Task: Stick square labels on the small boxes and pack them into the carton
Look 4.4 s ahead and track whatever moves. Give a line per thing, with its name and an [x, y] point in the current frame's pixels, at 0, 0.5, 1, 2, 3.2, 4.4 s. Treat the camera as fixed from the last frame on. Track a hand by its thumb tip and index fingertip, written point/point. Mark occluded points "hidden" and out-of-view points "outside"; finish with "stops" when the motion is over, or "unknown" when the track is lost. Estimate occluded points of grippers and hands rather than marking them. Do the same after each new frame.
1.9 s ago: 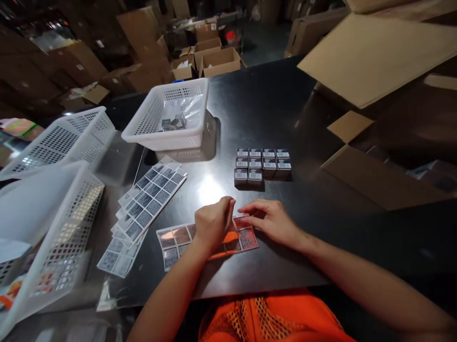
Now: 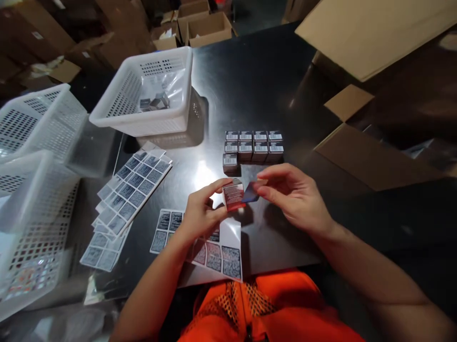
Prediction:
sheet of square labels: [197, 242] [197, 242] [197, 242] [190, 234] [207, 243] [207, 243]
small dark box: [233, 194] [239, 199] [239, 198] [209, 177] hidden [238, 196]
square printed label: [250, 182] [241, 200] [241, 199] hidden hidden hidden
square printed label: [231, 262] [231, 262] [231, 262] [229, 226] [268, 191] [240, 198]
left hand: [235, 205]/[231, 182] [235, 208]/[235, 185] [235, 208]/[235, 186] [212, 186]/[200, 167] unknown
right hand: [256, 189]/[259, 176] [243, 196]/[254, 171] [242, 196]/[255, 171] [227, 221]/[223, 213] [282, 191]/[274, 184] [245, 190]/[259, 167]

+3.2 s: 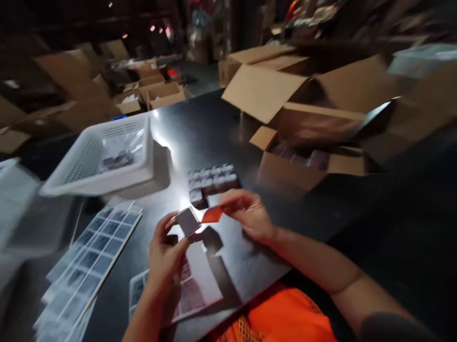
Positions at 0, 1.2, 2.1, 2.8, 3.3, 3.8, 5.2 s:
sheet of square labels: [177, 287] [177, 287] [177, 287] [170, 276] [177, 271] [176, 285] [160, 265]
small dark box: hidden [201, 226] [201, 227] [183, 218] [183, 218] [277, 153] hidden
square printed label: [212, 216] [202, 228] [202, 228] hidden hidden hidden hidden
right hand: [216, 213]/[218, 208] [201, 220]/[213, 196] [200, 223]/[218, 193] [192, 259]/[190, 236] [198, 237]/[197, 211] [276, 162]/[269, 142] [180, 242]/[174, 225]

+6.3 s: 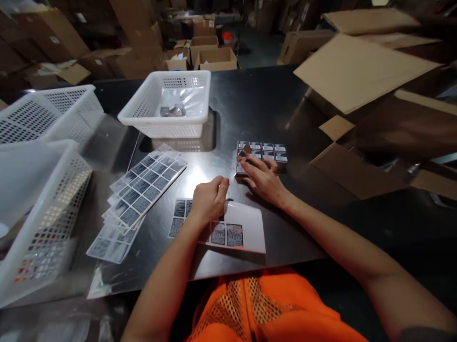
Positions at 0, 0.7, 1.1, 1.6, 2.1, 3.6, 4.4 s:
sheet of square labels: [216, 225] [228, 230] [228, 230] [228, 230] [228, 230] [228, 230] [212, 221]
small dark box: [242, 171] [248, 190] [254, 194] [254, 195] [254, 194] [242, 185] [222, 179]
square printed label: [246, 151] [281, 179] [261, 193] [260, 194] [260, 193] hidden hidden
square printed label: [235, 235] [235, 235] [235, 235] [235, 235] [235, 235] [235, 235] [241, 216]
left hand: [223, 179]/[225, 187] [244, 198]/[240, 180] [247, 202]/[245, 184] [249, 201]/[245, 185] [249, 202]/[244, 186] [240, 196]/[236, 178] [227, 185]/[215, 171]
right hand: [247, 175]/[238, 160] [285, 182]/[293, 176] [267, 191]/[268, 167] [266, 191]/[268, 166] [265, 191]/[267, 167] [249, 196]/[259, 172] [246, 213]/[237, 209]

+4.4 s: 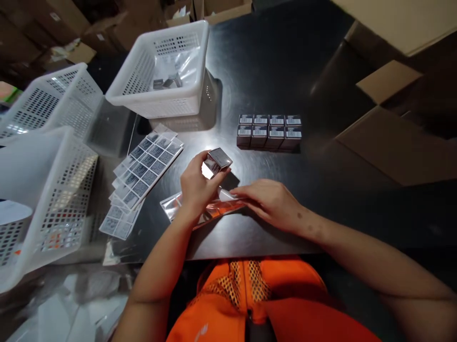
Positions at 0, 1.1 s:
sheet of square labels: [205, 207] [224, 221]
small dark box: [218, 161] [236, 182]
square printed label: [230, 205] [258, 184]
left hand: [223, 168]/[209, 153] [232, 194]/[234, 168]
right hand: [239, 200]/[231, 196] [263, 177]/[279, 147]

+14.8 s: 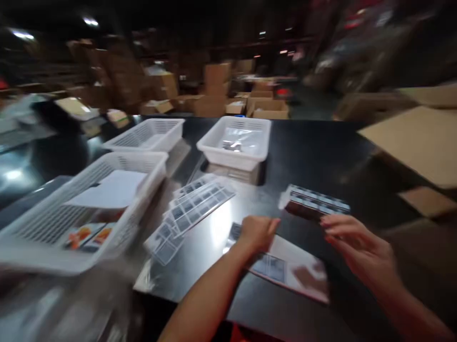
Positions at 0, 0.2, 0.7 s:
sheet of square labels: [275, 261] [280, 270] [275, 264]
square printed label: [318, 223] [325, 201] [297, 179]
right hand: [334, 231]/[331, 230] [336, 213]/[338, 201] [298, 208]/[295, 185]

